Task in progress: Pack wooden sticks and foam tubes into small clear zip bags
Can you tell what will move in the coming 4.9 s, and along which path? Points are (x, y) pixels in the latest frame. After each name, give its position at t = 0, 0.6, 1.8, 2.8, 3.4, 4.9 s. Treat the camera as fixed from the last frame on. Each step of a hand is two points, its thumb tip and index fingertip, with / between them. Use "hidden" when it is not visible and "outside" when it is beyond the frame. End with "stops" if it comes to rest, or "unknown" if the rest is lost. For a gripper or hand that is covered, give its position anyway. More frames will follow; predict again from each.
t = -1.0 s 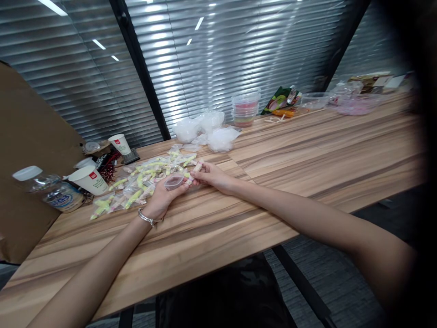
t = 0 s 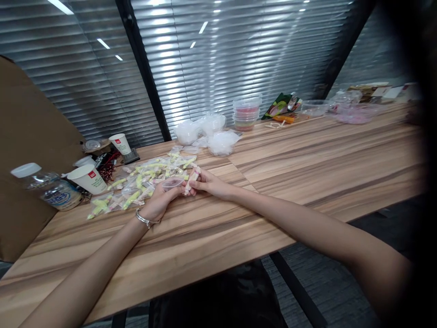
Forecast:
pale wooden stick: (192, 180) (196, 177) (204, 178) (200, 182) (202, 180) (199, 183)
right hand: (191, 184)/(191, 185) (191, 179)/(193, 180) (196, 181)/(205, 185) (194, 181)/(203, 188) (196, 180)/(201, 187) (193, 184)/(201, 191)

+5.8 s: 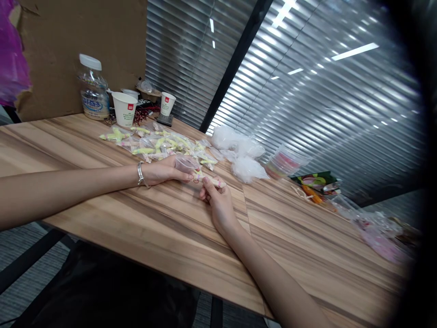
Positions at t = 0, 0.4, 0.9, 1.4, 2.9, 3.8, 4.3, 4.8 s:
right hand: (206, 177)/(207, 188) (207, 178)/(206, 186) (205, 178)/(206, 187) (209, 177)/(206, 190) (206, 179)/(203, 192) (208, 179)/(202, 187) (205, 181)/(199, 181) (201, 184)/(197, 182)

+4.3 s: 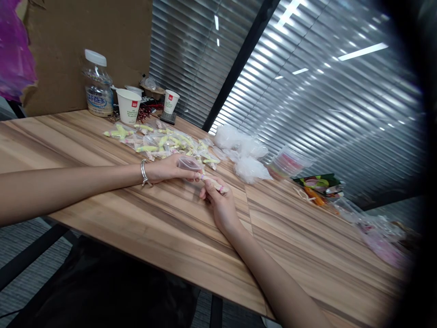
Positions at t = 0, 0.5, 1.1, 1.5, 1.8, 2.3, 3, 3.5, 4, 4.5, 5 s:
right hand: (208, 180)/(202, 180) (204, 183)/(200, 182) (209, 180)/(205, 184) (209, 180)/(203, 183) (207, 181)/(200, 183) (207, 181)/(201, 180) (207, 181)/(200, 184) (205, 183)/(199, 184) (202, 187)/(198, 184) (198, 191)/(197, 177) (209, 182)/(200, 181)

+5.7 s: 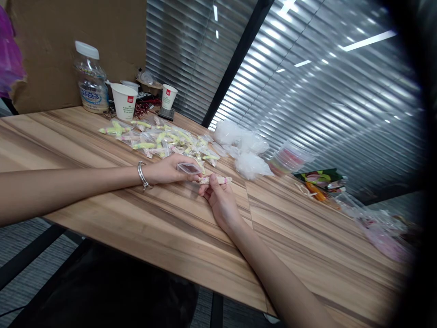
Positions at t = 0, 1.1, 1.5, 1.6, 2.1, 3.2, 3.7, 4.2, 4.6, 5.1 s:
small clear zip bag: (189, 171) (190, 180) (190, 181) (189, 180) (189, 168) (187, 172) stops
left hand: (199, 180)/(202, 177) (199, 190)/(202, 185) (199, 187)/(201, 184) (199, 186)/(200, 183) (199, 177)/(202, 173) (199, 184)/(201, 178) stops
right hand: (213, 175)/(205, 181) (208, 178)/(201, 186) (207, 178)/(200, 186) (207, 178)/(201, 186) (211, 176)/(205, 181) (205, 179)/(204, 186) (203, 181)/(202, 187) (209, 176)/(205, 183) (208, 177)/(205, 183) (205, 180)/(202, 186)

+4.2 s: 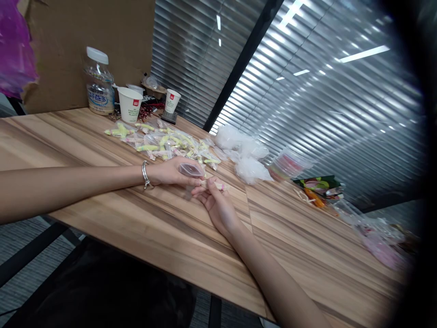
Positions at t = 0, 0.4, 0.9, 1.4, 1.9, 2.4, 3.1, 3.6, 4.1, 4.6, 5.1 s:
small clear zip bag: (190, 173) (191, 174) (189, 175) (189, 175) (191, 172) (191, 173) (193, 179) (193, 182) (194, 180) (207, 179) (205, 175)
pale wooden stick: (215, 185) (216, 186) (214, 188) (210, 190) (216, 184) (211, 183) (206, 181) (202, 181) (197, 180) (206, 176) (205, 172)
left hand: (201, 185)/(204, 179) (200, 184)/(203, 180) (199, 185)/(201, 182) (198, 186)/(199, 182) (201, 182)/(204, 176) (201, 180)/(202, 176) (199, 186)/(202, 180) (201, 190)/(206, 184) (201, 188)/(203, 181) (203, 184)/(209, 176) (202, 176)/(205, 170)
right hand: (211, 179)/(207, 186) (210, 180)/(207, 186) (207, 183)/(204, 188) (205, 186)/(200, 191) (213, 177)/(204, 183) (207, 180)/(205, 178) (211, 184)/(210, 180) (210, 184)/(211, 176) (205, 185)/(200, 182) (222, 179)/(217, 182) (214, 181)/(216, 181)

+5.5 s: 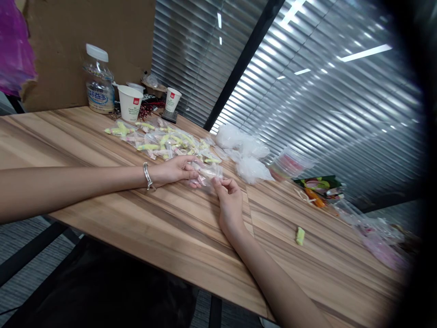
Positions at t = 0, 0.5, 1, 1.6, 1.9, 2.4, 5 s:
small clear zip bag: (206, 175) (205, 173) (204, 169) (206, 171) (206, 171) (206, 170) (197, 168)
left hand: (203, 175)/(205, 168) (205, 175)/(204, 181) (201, 169)/(203, 176) (204, 175)/(207, 178) (204, 176)/(208, 179) (204, 176)/(207, 180) (201, 166)/(201, 173)
right hand: (216, 180)/(219, 185) (211, 181)/(209, 181) (206, 184)/(209, 183) (206, 184)/(214, 180) (208, 184)/(219, 177) (209, 183)/(212, 182) (294, 229)/(292, 217)

